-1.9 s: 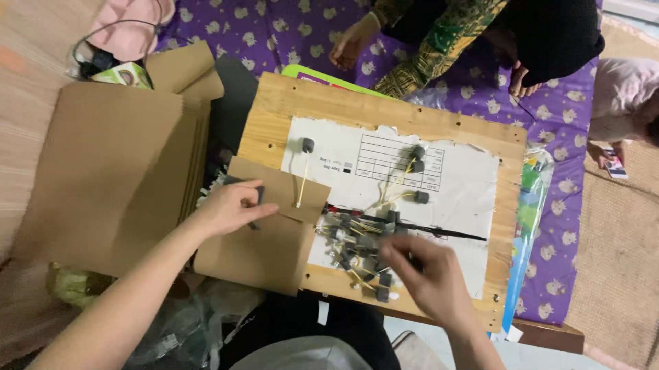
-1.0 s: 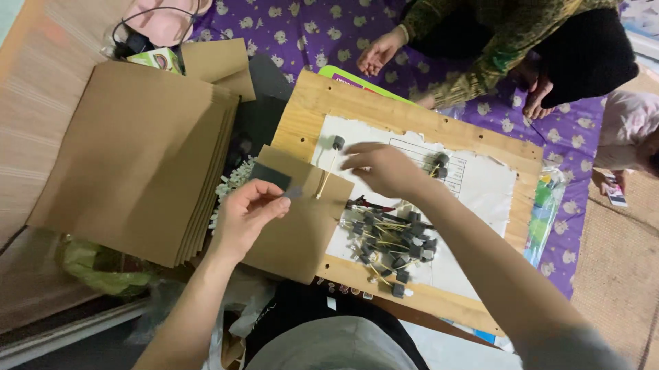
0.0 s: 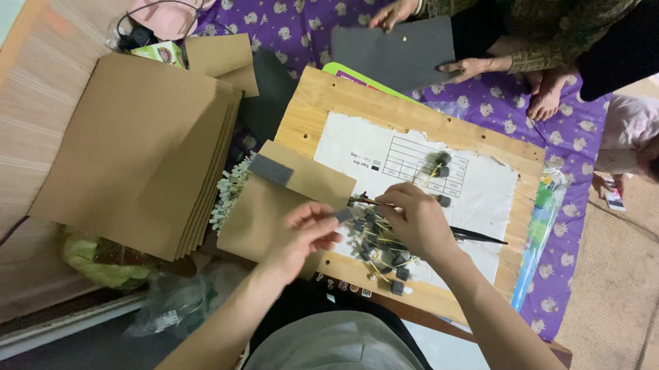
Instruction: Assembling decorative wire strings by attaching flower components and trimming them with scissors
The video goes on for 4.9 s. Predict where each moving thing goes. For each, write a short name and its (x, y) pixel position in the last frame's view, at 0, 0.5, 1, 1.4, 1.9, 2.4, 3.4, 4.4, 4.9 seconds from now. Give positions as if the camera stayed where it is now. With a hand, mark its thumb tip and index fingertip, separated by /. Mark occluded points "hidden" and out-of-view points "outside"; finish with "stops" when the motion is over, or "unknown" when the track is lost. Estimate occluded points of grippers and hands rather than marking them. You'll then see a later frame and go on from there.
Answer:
brown backing paper with foam strip: (280, 209) (280, 209) (280, 209) (280, 209) (280, 209) (280, 209) (280, 209) (280, 209) (295, 215)
yellow wire with foam-wrapped end: (383, 203) (382, 204) (382, 214) (384, 204) (379, 217) (383, 222) hidden hidden hidden
yellow wire with foam-wrapped end: hidden hidden hidden hidden hidden hidden hidden (490, 267) (402, 207)
small grey foam piece: (343, 215) (374, 210) (379, 210) (379, 202) (383, 219) (389, 223) hidden hidden hidden
left hand: (336, 222)/(334, 214) (371, 214)/(366, 214) (379, 201)/(370, 206) (356, 193)/(380, 213) (380, 225)/(378, 205) (382, 224)/(381, 189) (379, 230)/(388, 223) (305, 155)/(316, 143) (291, 199)/(285, 191)
right hand: (382, 207)/(377, 202) (390, 210)/(380, 200) (390, 212)/(382, 197) (393, 203)/(391, 201) (397, 221)/(396, 214) (396, 232)/(392, 229) (433, 200)/(438, 178) (523, 243)/(529, 256) (398, 208)/(396, 200)

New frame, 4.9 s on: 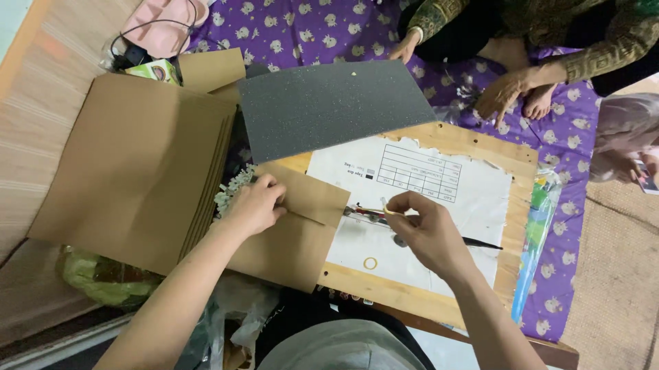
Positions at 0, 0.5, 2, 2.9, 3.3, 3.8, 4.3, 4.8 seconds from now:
yellow wire with foam-wrapped end: (392, 216) (387, 216) (380, 217) (371, 240) (388, 252) (388, 183) (372, 184) (360, 161)
small grey foam piece: hidden (313, 216) (369, 213) (370, 241) (390, 267) (384, 181) (363, 171) (343, 162)
left hand: (285, 211)/(278, 203) (314, 224)/(307, 214) (333, 192)/(374, 215) (373, 257)/(372, 200) (377, 221)/(375, 206) (367, 170)/(367, 164) (358, 155)/(357, 148) (268, 200)/(275, 186)
right hand: (388, 218)/(386, 209) (383, 223)/(383, 214) (388, 228)/(386, 223) (386, 241)/(383, 242) (392, 240)/(369, 255) (418, 213)/(409, 208) (395, 181)/(395, 177) (370, 183)/(370, 171)

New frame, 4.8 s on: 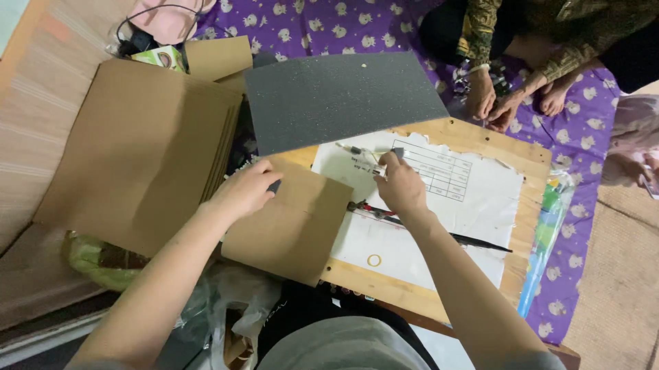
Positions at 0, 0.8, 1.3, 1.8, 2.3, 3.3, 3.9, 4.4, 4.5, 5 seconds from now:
yellow wire with foam-wrapped end: hidden (396, 170) (394, 204) (392, 207) (391, 209) (401, 225) (396, 223) (384, 180) (373, 162) (361, 151)
small grey foam piece: (274, 186) (287, 191) (322, 193) (378, 215) (376, 214) (386, 224) (388, 219) (366, 189) (362, 184) (345, 162)
small grey foam piece: hidden hidden hidden hidden hidden hidden hidden hidden (256, 178) (261, 192)
left hand: (274, 193)/(281, 179) (280, 198)/(275, 192) (312, 199)/(315, 188) (371, 221)/(363, 220) (378, 211)/(364, 219) (384, 205)/(393, 217) (376, 210)/(384, 179) (362, 173)/(359, 161) (354, 166)/(354, 151) (261, 194)/(266, 183)
right hand: (378, 178)/(379, 166) (390, 181)/(393, 179) (380, 216)/(381, 212) (385, 220)/(379, 211) (387, 219)/(383, 212) (401, 238)/(402, 236) (403, 238)/(404, 237) (428, 218)/(415, 208) (409, 219)/(402, 210) (376, 212)/(372, 211)

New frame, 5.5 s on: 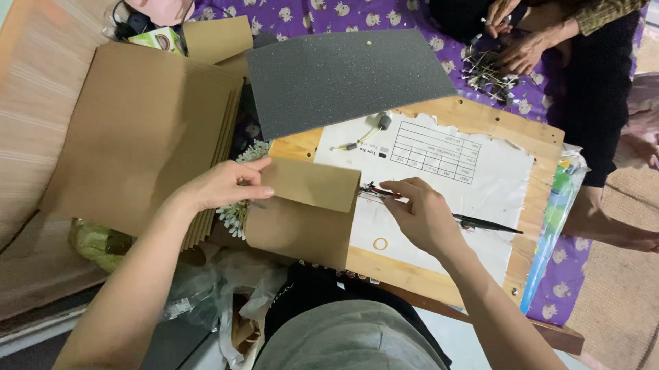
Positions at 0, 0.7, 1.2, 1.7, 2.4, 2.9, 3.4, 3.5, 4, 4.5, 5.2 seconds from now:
brown backing paper with foam strip: (304, 211) (283, 238) (273, 252) (273, 252) (273, 252) (273, 252) (273, 252) (273, 252) (274, 260) (275, 268) outside
yellow wire with foam-wrapped end: (383, 196) (387, 196) (386, 198) (394, 192) (388, 201) (396, 203) (417, 118) (449, 154) stops
small grey foam piece: (247, 182) (377, 206) (383, 197) (389, 188) (398, 200) (402, 197) hidden hidden hidden hidden hidden
left hand: (273, 193)/(257, 200) (369, 213)/(363, 207) (379, 197)/(371, 200) (361, 183)/(390, 198) (376, 178)/(386, 170) (397, 206)/(406, 185) (203, 188)/(206, 191) (219, 215)/(218, 217) (273, 257)/(270, 250) (260, 287)/(261, 285) outside
right hand: (389, 202)/(382, 187) (395, 200)/(390, 192) (396, 200)/(390, 192) (397, 198)/(400, 195) (409, 209)/(409, 210) (403, 210)/(398, 210) (383, 138)/(379, 129) (364, 144)/(356, 134) (387, 132)/(385, 128) (467, 131)/(464, 138) outside

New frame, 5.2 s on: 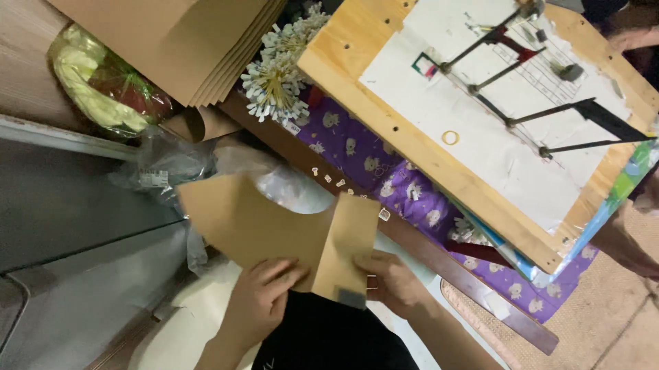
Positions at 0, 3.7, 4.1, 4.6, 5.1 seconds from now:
bundle of yellow wires with white connectors: (280, 74) (653, 266) (557, 231) (587, 228) (552, 233)
left hand: (288, 284)/(305, 266) (548, 13)/(567, 9) (583, 34)/(587, 34) (652, 11)/(654, 11) outside
right hand: (354, 259)/(348, 258) outside outside outside outside

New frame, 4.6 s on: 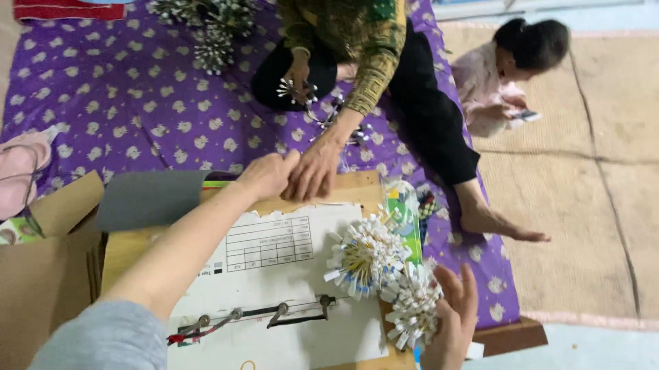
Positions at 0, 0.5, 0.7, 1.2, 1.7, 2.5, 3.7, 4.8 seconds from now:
small grey foam piece: hidden hidden hidden outside outside (318, 361) (312, 354) (309, 358)
bundle of yellow wires with white connectors: (414, 303) (414, 313) (445, 322) outside outside (343, 363) (340, 363) (333, 361)
left hand: (286, 171)/(289, 168) (297, 177)/(279, 146) (339, 287)/(327, 242) outside outside (344, 368)/(316, 354) (331, 366)/(309, 349) outside/(309, 356)
right hand: (441, 304)/(463, 264) (447, 333)/(438, 279) (447, 332)/(443, 303) (439, 348)/(413, 356) (350, 359)/(353, 362) outside outside outside/(333, 369)

